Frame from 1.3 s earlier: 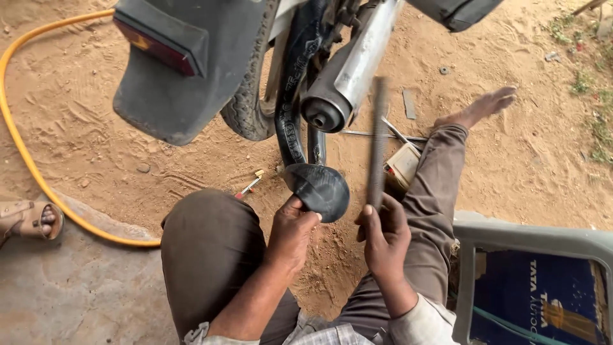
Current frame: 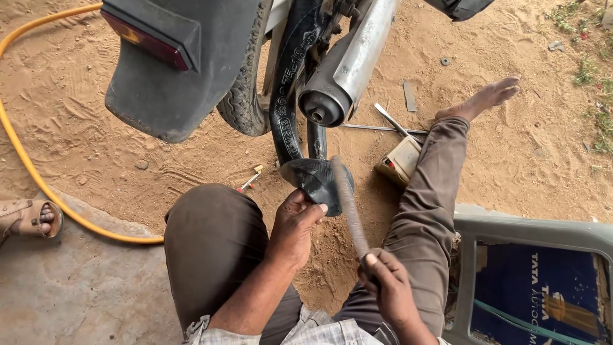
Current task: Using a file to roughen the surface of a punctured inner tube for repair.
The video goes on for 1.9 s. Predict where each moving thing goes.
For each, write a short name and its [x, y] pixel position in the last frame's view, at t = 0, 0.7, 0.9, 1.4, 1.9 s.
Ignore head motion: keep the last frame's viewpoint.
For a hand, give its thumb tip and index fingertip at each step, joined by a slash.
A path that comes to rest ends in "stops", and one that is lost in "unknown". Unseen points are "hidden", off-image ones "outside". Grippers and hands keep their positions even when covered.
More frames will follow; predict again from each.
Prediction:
metal hand file: [352, 218] [353, 241] [341, 211] [350, 229] [348, 238]
left hand: [323, 209]/[320, 197] [325, 210]/[323, 197] [333, 213]/[332, 200] [335, 212]/[336, 198] [328, 207]/[328, 191]
right hand: [372, 255]/[366, 264] [375, 278]/[366, 295] [357, 255]/[352, 274] [365, 273]/[361, 287] [365, 270]/[362, 288]

